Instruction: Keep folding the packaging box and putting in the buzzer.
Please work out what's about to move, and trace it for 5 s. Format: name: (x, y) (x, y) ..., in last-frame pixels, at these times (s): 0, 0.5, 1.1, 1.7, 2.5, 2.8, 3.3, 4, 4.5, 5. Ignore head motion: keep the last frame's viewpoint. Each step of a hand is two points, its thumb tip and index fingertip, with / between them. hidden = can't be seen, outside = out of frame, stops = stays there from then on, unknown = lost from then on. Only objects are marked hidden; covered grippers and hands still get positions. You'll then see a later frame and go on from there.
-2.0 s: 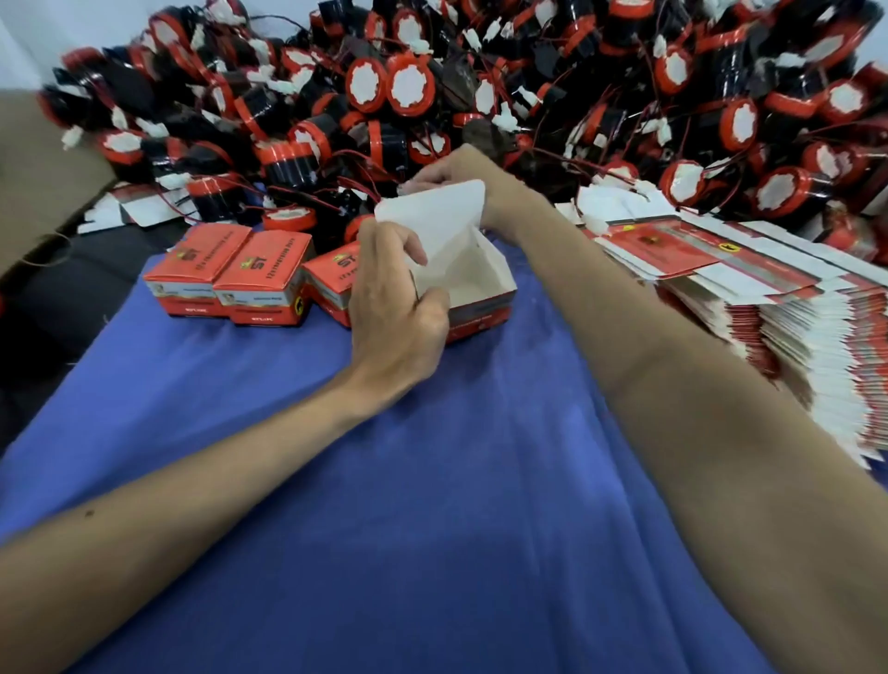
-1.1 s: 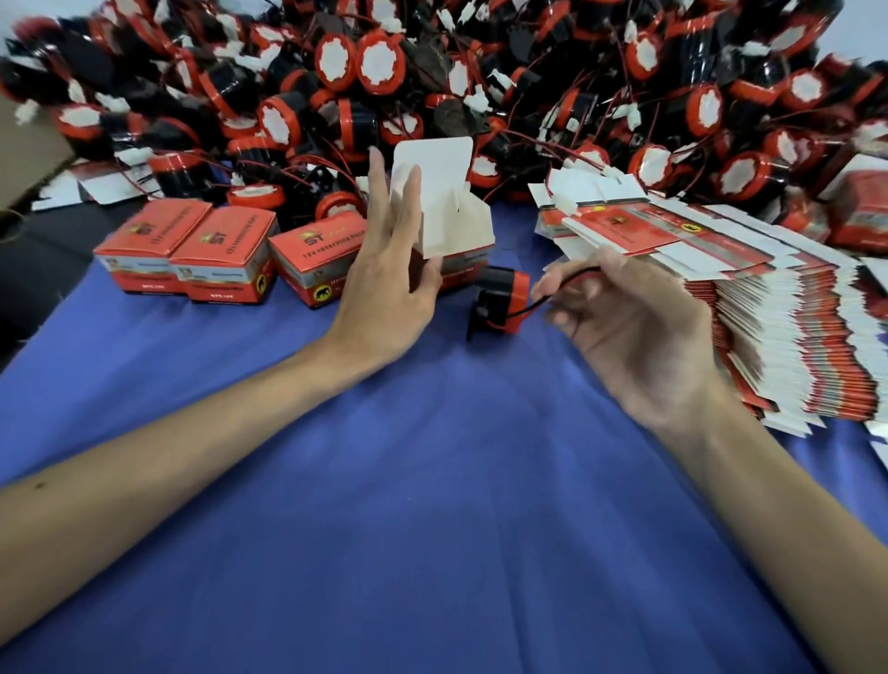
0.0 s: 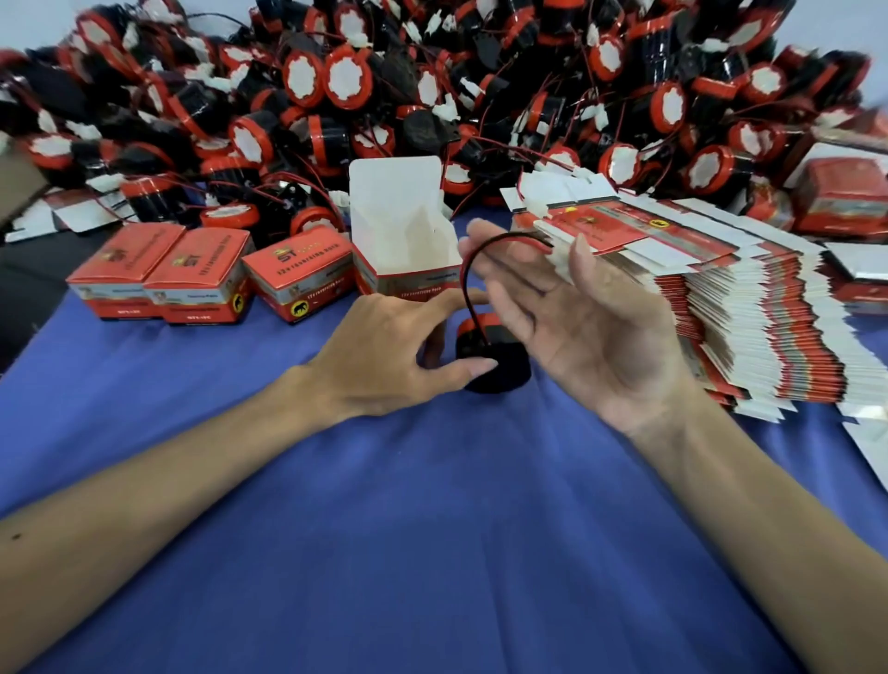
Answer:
red and white packaging box: (405, 260) (405, 260) (405, 260) (405, 260) (405, 260) (405, 260) (394, 271) (388, 254) (384, 258) (389, 277)
black and red wired buzzer: (493, 353) (447, 349) (476, 329) (455, 308) (461, 324) (467, 317) (396, 228) (392, 233) (394, 241) (393, 262)
left hand: (488, 349)/(484, 295) (484, 361)/(477, 346) (477, 365)/(471, 248) (463, 322)/(451, 247) (476, 357)/(469, 243) (438, 312)/(428, 216) (361, 245)/(364, 216) (379, 265)/(367, 232) (371, 275)/(363, 236) (374, 279)/(368, 228)
right hand: (572, 241)/(492, 251) (452, 309)/(425, 247) (524, 290)/(524, 282) (451, 340)/(465, 300) (424, 316)/(440, 282) (429, 310)/(447, 269) (388, 193)/(382, 190) (381, 248)/(374, 204) (411, 257)/(369, 237) (434, 279)/(361, 232)

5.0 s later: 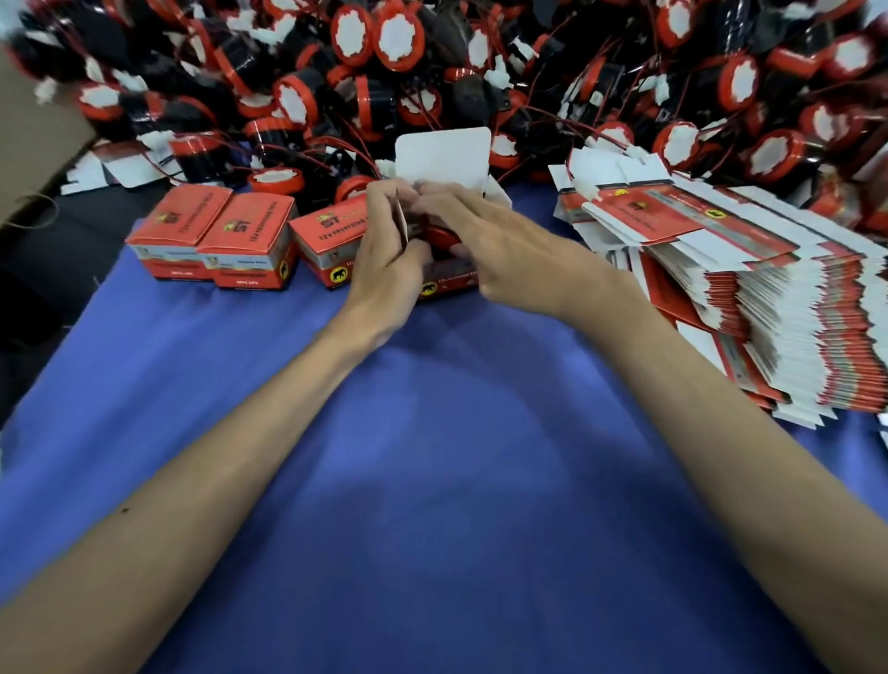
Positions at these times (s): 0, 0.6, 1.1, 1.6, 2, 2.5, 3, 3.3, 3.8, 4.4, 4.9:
red and white packaging box: (444, 261) (447, 271) (441, 273) (428, 216) (439, 219) (458, 244) (458, 261) (458, 264) (446, 286) (435, 290) (425, 294)
black and red wired buzzer: (437, 239) hidden hidden hidden hidden (458, 246) (458, 246) (458, 246) (458, 264) hidden hidden
left hand: (419, 256)/(416, 204) (431, 250)/(436, 206) (432, 263)/(433, 213) (428, 265)/(436, 215) (427, 262)/(436, 211) (433, 249)/(434, 209) (432, 248)/(432, 210) (435, 239)/(442, 204) (435, 254)/(473, 214) (417, 242)/(429, 217) (425, 204)/(434, 224)
right hand: (477, 259)/(409, 208) (445, 252)/(438, 249) (449, 251)/(428, 234) (438, 255)/(448, 290) (442, 268)/(446, 293) (530, 152)/(496, 155) (482, 142)/(478, 145) (499, 148)/(486, 162) (483, 215)/(474, 189) (451, 234)/(440, 228) (474, 209)/(442, 232)

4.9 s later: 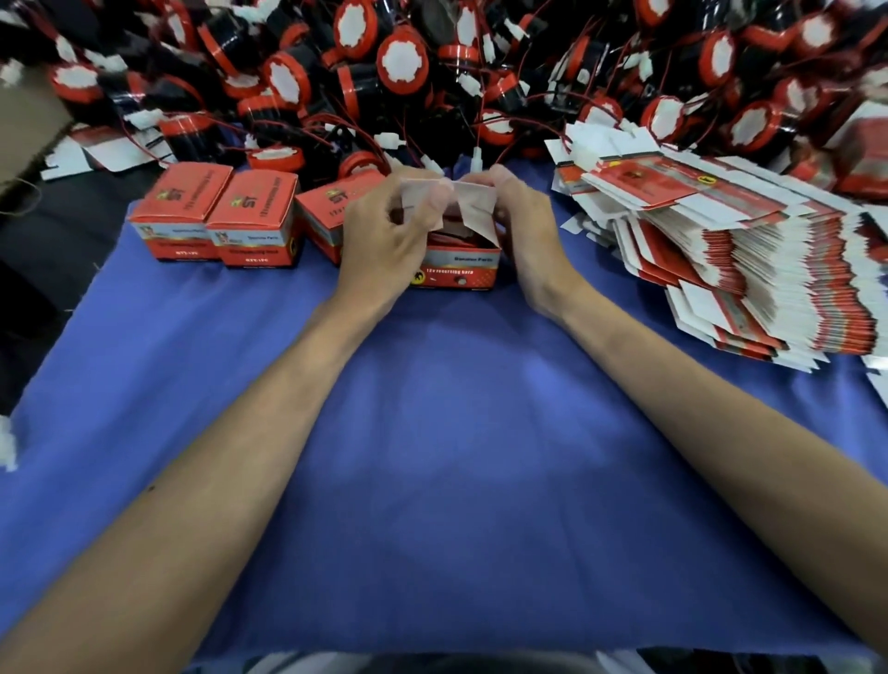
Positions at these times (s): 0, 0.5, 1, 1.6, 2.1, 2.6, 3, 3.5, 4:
left hand: (443, 171)/(450, 192) (444, 195)/(451, 181) (445, 246)/(452, 204) (453, 245)/(448, 205) (441, 236)/(444, 205) (452, 243)/(456, 211) (463, 253)/(459, 213) (457, 256)/(458, 213) (451, 249)/(461, 211)
right hand: (484, 179)/(455, 201) (478, 194)/(457, 186) (477, 234)/(466, 191) (469, 241)/(465, 187) (474, 241)/(465, 194) (479, 241)/(469, 196) (479, 246)/(470, 196) (471, 252)/(463, 203) (476, 246)/(479, 188)

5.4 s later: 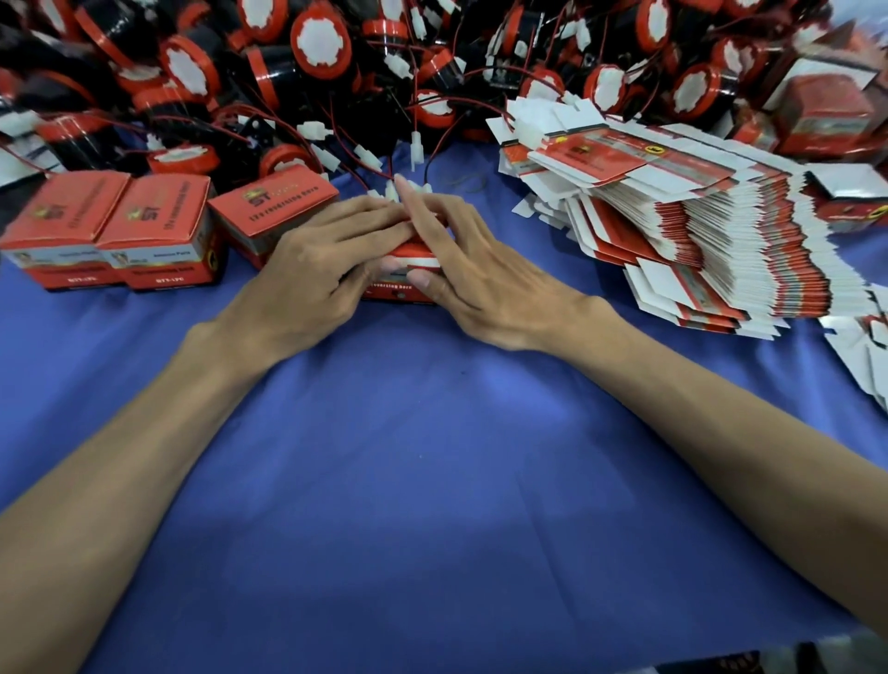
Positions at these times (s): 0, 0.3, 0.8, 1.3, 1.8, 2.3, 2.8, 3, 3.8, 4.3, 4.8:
red and white packaging box: (402, 264) (407, 265) (391, 251) (392, 251) (352, 241) (169, 284) stops
red and white folding carton: (620, 154) (620, 154) (620, 154) (620, 154) (606, 160) (603, 165) (398, 196) (351, 200) (402, 202) (396, 232) (425, 212)
closed red buzzer box: (268, 210) (268, 210) (268, 210) (268, 210) (258, 201) (290, 195) (247, 197) stops
closed red buzzer box: (160, 229) (160, 229) (160, 229) (160, 229) (160, 229) (110, 226) (112, 217) stops
closed red buzzer box: (64, 228) (64, 228) (64, 228) (64, 228) (64, 228) (45, 224) (18, 220) stops
left hand: (398, 250)/(399, 209) (402, 262)/(408, 213) (391, 249)/(379, 216) (391, 242)/(395, 221) (368, 231)/(343, 230) (269, 238)/(259, 232) (412, 258)/(423, 241) (401, 246)/(395, 226) (383, 213)/(324, 156) (333, 197)/(335, 212) (385, 205)/(391, 212)
right hand: (407, 266)/(406, 178) (410, 266)/(394, 190) (431, 247)/(418, 223) (439, 253)/(415, 219) (581, 196)/(590, 183) (576, 193)/(577, 191) (426, 236)/(391, 221) (443, 229)/(422, 207) (465, 210)/(457, 268) (483, 237)/(446, 294) (503, 227)/(435, 235)

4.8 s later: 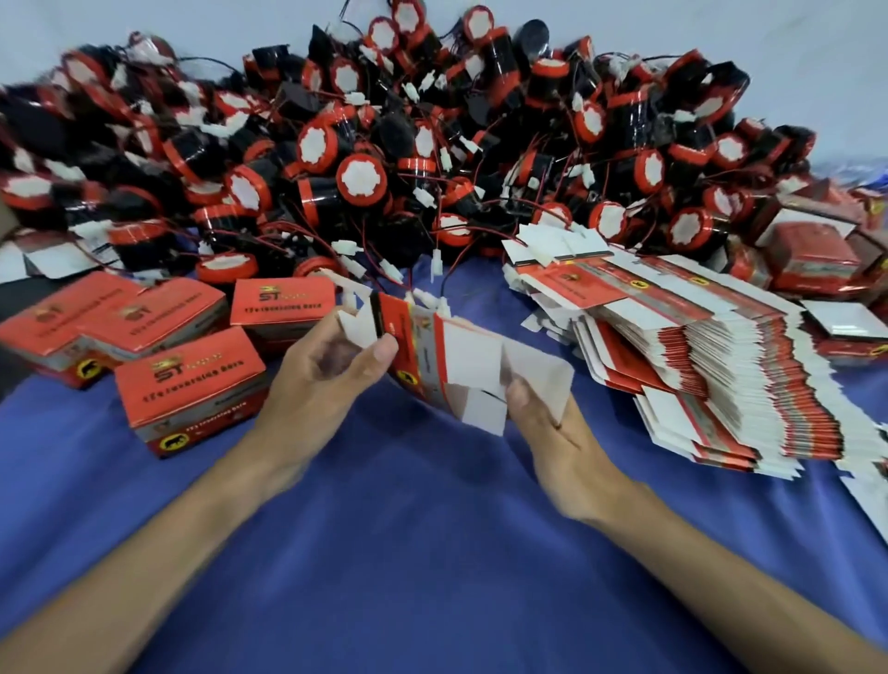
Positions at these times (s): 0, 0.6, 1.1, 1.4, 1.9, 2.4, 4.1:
red and white folding carton: (437, 354) (427, 395) (422, 390) (434, 388) (414, 342) (474, 395) (455, 412)
left hand: (402, 339)/(406, 338) (371, 333)/(412, 349) (379, 340)/(401, 325) (389, 354)/(406, 334) (427, 366)/(353, 296) (445, 406)/(411, 306) (407, 379)/(381, 385)
right hand: (509, 369)/(445, 364) (494, 405)/(455, 329) (477, 398)/(472, 336) (486, 387)/(473, 329) (399, 456)/(418, 335) (474, 410)/(478, 327) (497, 395)/(500, 387)

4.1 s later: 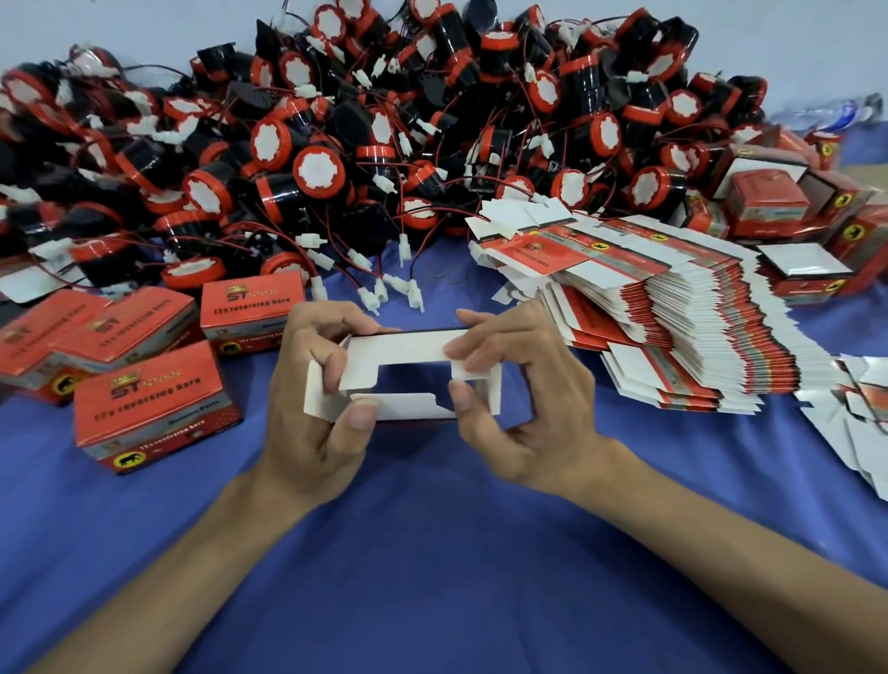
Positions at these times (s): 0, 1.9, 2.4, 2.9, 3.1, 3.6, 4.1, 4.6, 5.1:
red and white folding carton: (405, 375) (404, 377) (406, 372) (401, 376) (403, 375) (403, 382) (411, 395) (399, 393) (405, 378)
left hand: (364, 353)/(348, 365) (365, 334)/(357, 383) (388, 362)/(374, 365) (389, 358)/(372, 367) (392, 360)/(378, 365) (398, 394)/(383, 379) (421, 395)/(404, 378) (390, 359)/(381, 359) (385, 347)/(400, 332)
right hand: (456, 361)/(459, 354) (434, 389)/(421, 368) (442, 375)/(410, 349) (419, 389)/(406, 314) (422, 386)/(408, 316) (413, 402)/(408, 321) (412, 397)/(413, 319) (422, 393)/(411, 400) (415, 388)/(392, 379)

